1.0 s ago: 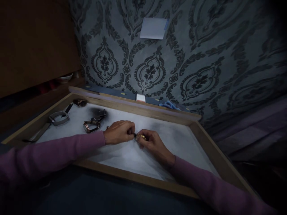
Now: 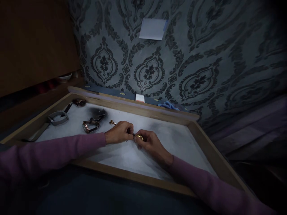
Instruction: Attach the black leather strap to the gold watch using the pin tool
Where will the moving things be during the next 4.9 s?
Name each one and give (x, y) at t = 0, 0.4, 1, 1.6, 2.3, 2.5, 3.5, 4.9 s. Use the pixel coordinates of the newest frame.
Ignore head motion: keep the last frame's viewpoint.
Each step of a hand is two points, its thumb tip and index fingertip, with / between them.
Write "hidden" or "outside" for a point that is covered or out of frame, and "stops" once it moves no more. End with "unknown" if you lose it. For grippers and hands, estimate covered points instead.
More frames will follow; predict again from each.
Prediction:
gold watch with black leather strap: (139, 137) (139, 137) (140, 138) (143, 139) (151, 135) (149, 133) (142, 137) (144, 134)
left hand: (132, 138)/(131, 137) (129, 134)/(132, 134) (131, 136)/(133, 137) (137, 133)/(134, 135) (134, 126)/(140, 118) (134, 128)/(137, 126) (137, 133)/(141, 125) (140, 137)/(132, 131)
right hand: (134, 138)/(135, 142) (136, 139)/(136, 142) (135, 139)/(136, 142) (141, 130)/(141, 138) (150, 132)/(149, 133) (150, 130)/(149, 133) (142, 135)/(142, 137) (141, 135)/(137, 135)

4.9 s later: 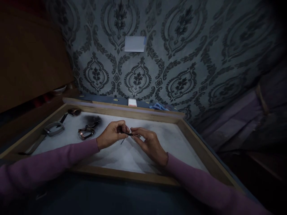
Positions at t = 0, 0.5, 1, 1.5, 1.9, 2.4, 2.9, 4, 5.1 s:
gold watch with black leather strap: (134, 135) (134, 136) (135, 140) (155, 141) (181, 131) (182, 131) (181, 133) hidden (184, 134)
left hand: (130, 137)/(123, 133) (130, 138)/(123, 133) (131, 139)/(126, 132) (150, 139)/(146, 132) (177, 133)/(180, 128) (176, 132)/(179, 129) (180, 131)/(185, 129) unknown
right hand: (132, 136)/(128, 136) (132, 137)/(128, 137) (134, 134)/(132, 139) (154, 144)/(153, 147) (182, 137)/(178, 138) (181, 135)/(178, 135) (179, 132)/(181, 133) (188, 142)/(191, 142) (185, 143)/(185, 138)

